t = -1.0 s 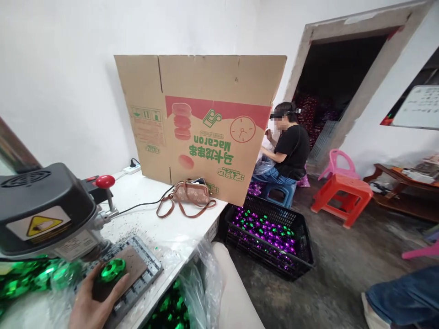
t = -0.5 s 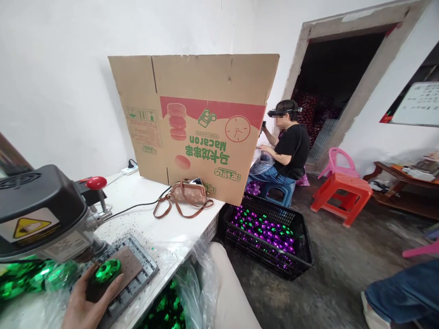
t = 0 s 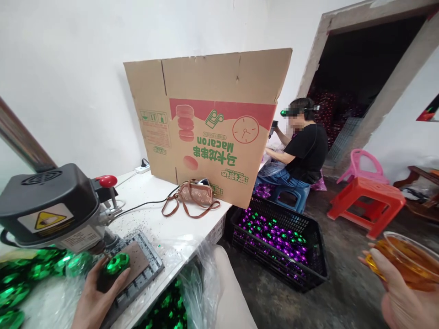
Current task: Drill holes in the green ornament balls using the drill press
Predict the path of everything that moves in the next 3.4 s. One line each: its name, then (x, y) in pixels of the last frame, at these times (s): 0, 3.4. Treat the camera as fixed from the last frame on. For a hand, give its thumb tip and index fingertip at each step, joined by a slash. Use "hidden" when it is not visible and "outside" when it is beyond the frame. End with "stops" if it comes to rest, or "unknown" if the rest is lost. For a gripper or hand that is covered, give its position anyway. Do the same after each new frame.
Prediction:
sealed plastic cup of amber jelly: (409, 262) (210, 273)
left hand: (128, 265)/(108, 255) (221, 328)/(195, 247)
right hand: (362, 245)/(387, 240) (191, 309)/(196, 253)

